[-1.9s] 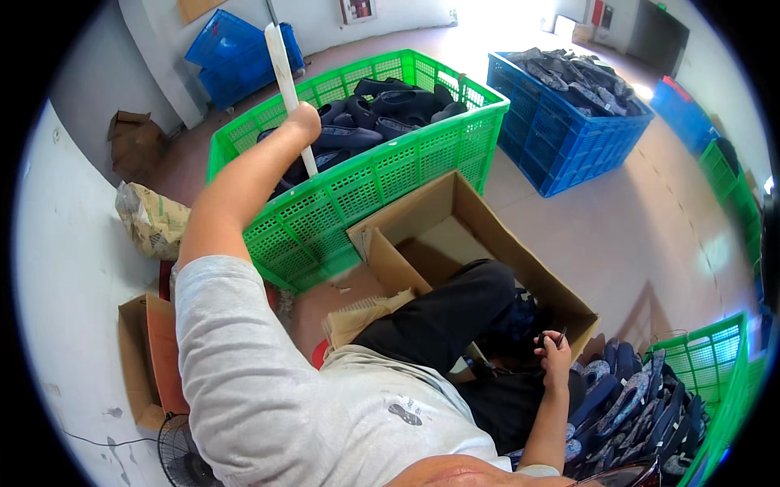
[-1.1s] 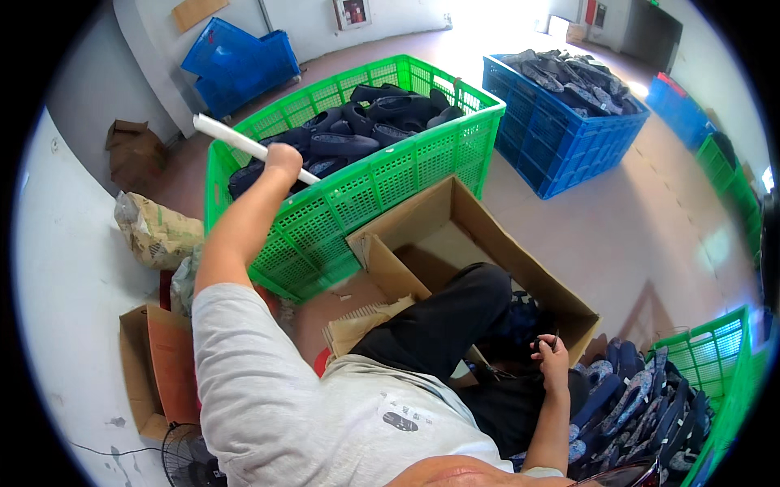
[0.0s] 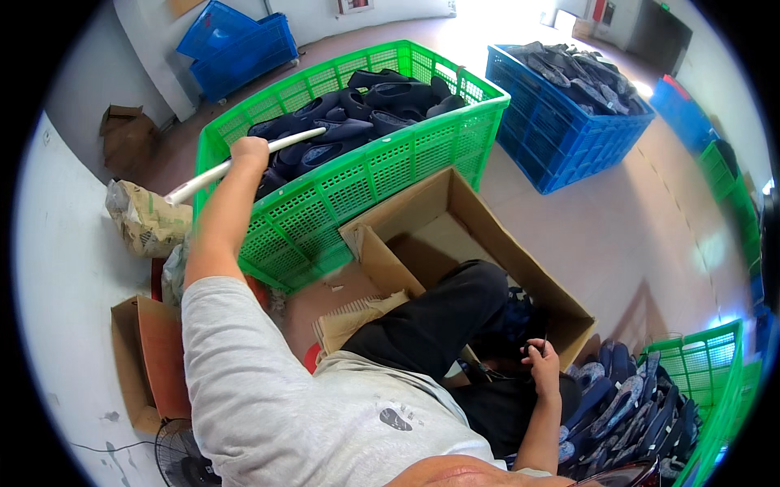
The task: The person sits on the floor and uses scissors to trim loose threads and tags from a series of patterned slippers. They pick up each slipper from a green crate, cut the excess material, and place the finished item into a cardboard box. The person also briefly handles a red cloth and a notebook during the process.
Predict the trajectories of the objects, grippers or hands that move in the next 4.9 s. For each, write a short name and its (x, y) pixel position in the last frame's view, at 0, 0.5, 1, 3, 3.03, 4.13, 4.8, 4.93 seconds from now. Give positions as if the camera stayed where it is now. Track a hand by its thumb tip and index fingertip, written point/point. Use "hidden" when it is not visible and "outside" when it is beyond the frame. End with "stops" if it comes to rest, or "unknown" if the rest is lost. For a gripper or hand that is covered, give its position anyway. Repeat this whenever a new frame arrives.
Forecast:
long white plastic rod: (244, 159) (218, 137) (239, 141) (624, 322) (628, 331) (672, 451) hidden hidden
small scissors with black cord: (544, 347) (540, 347) (539, 347) hidden hidden (589, 485) hidden hidden
left hand: (258, 152)/(258, 150) (173, 164)/(179, 144) (229, 147)/(230, 146) (558, 360)/(568, 346) (561, 369)/(571, 355) (539, 432)/(551, 430) stops
right hand: (531, 347)/(530, 341) (529, 347)/(527, 341) (529, 347)/(527, 341) (533, 374)/(543, 354) (537, 380)/(546, 361) (590, 470)/(597, 467) outside outside

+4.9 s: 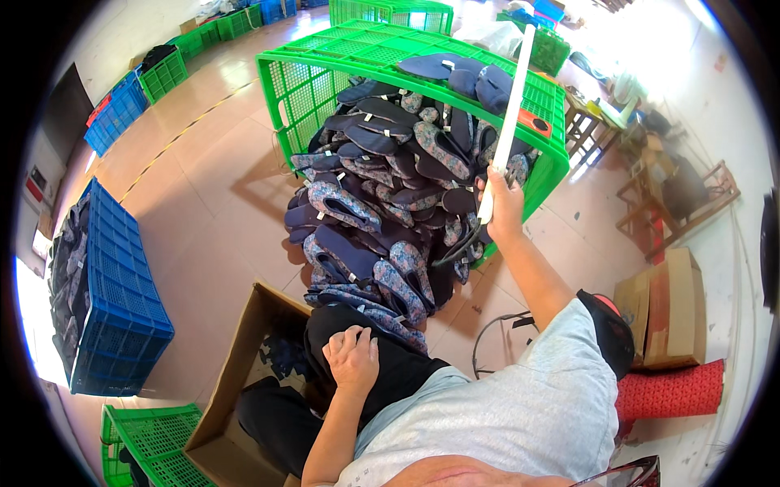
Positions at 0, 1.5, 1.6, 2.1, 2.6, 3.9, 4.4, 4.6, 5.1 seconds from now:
long white plastic rod: (509, 122) (391, 79) (388, 79) (382, 71) (365, 61) stops
small scissors with black cord: hidden hidden hidden (384, 120) (423, 117) (451, 92) hidden hidden hidden
right hand: (491, 170)/(488, 165) (392, 105)/(395, 115) (388, 103)/(390, 114) (390, 90)/(385, 100) (414, 111)/(411, 115) (449, 93)/(447, 83) (430, 78)/(430, 72) (437, 74)/(441, 65) (432, 76)/(434, 70)

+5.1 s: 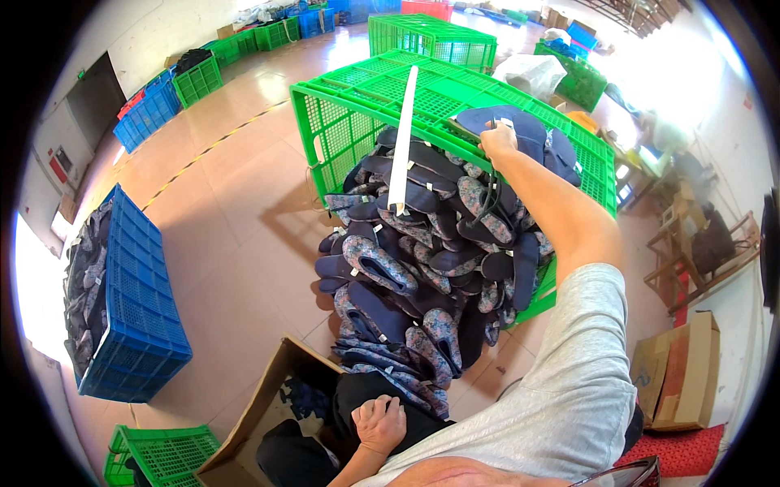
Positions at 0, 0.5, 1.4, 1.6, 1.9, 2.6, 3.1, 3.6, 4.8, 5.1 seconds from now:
small white notebook: (463, 129) (463, 129) (463, 129) (463, 129) (463, 129) (463, 129) (474, 102) (498, 245) (429, 402) (415, 380)
flat navy slipper sole with handwriting: (487, 119) (487, 120) (493, 106) (505, 105) (505, 104) (484, 120) (503, 102) (550, 211) (422, 363) (423, 351)
small scissors with black cord: hidden hidden hidden hidden hidden hidden hidden hidden (448, 360) (467, 344)
left hand: (401, 409)/(399, 400) (402, 409)/(399, 400) (402, 407)/(400, 398) (403, 408)/(399, 397) (401, 407)/(398, 398) (402, 407)/(400, 398) (402, 405)/(401, 398) (406, 401)/(401, 386) (405, 388)/(410, 379) (386, 375)/(396, 366)
right hand: (486, 136)/(488, 127) (490, 129)/(491, 128) (496, 116)/(501, 117) (513, 114)/(516, 115) (512, 114)/(514, 115) (470, 136)/(482, 129) (501, 112)/(503, 116) (546, 235)/(544, 223) (431, 370)/(436, 369) (444, 352)/(445, 345)

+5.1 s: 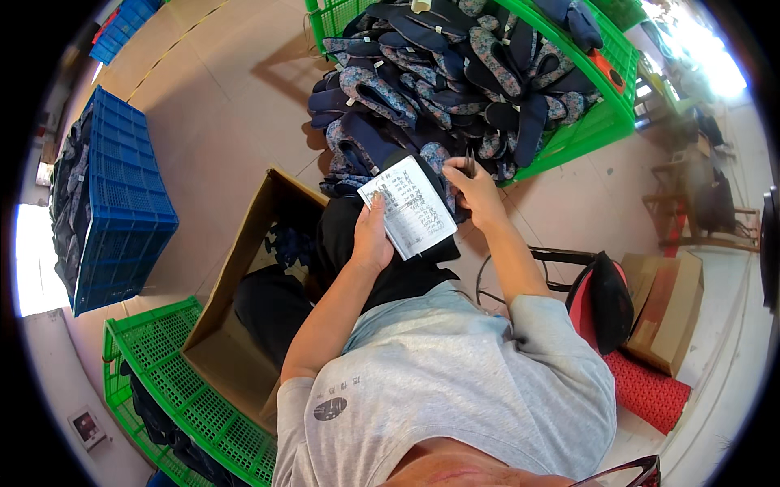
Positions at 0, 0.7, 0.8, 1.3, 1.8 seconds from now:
small white notebook: (408, 207) (405, 208) (405, 208) (405, 210) (394, 222)
flat navy slipper sole with handwriting: (420, 170) (417, 166) (416, 165) (417, 165) (403, 173)
small scissors with black cord: (469, 167) (452, 192) (452, 192) (449, 193) (441, 215)
left hand: (378, 194)/(389, 188) (366, 193)/(389, 187) (364, 192)/(388, 186) (358, 192)/(390, 185) (350, 194)/(391, 188)
right hand: (444, 171)/(445, 166) (433, 194)/(432, 186) (435, 192)/(433, 187) (433, 198)/(431, 203) (419, 219)/(419, 221)

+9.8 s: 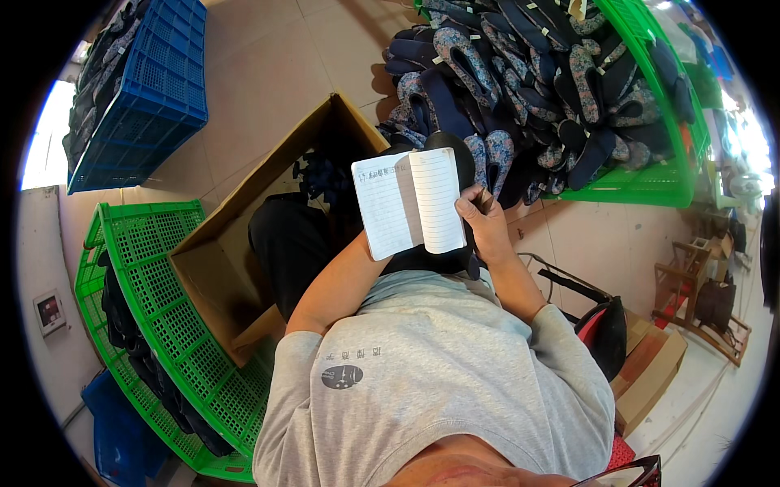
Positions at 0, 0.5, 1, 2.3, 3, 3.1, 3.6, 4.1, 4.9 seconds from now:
small white notebook: (408, 202) (409, 202) (454, 185) (485, 161) (596, 100) (634, 69) (644, 6) (616, 5) (621, 1)
flat navy slipper sole with handwriting: (451, 149) (452, 148) (488, 145) (508, 160) (602, 102) (643, 75) (658, 25) (630, 16) (636, 26)
small scissors with black cord: (481, 200) (481, 200) (514, 187) (551, 198) hidden hidden hidden hidden hidden
right hand: (458, 201)/(461, 204) (458, 200)/(461, 203) (494, 182)/(493, 181) (540, 201)/(516, 191) (597, 142)/(600, 125) (629, 116)/(628, 103) (655, 38)/(657, 40) (631, 26)/(630, 25) (644, 45)/(642, 47)

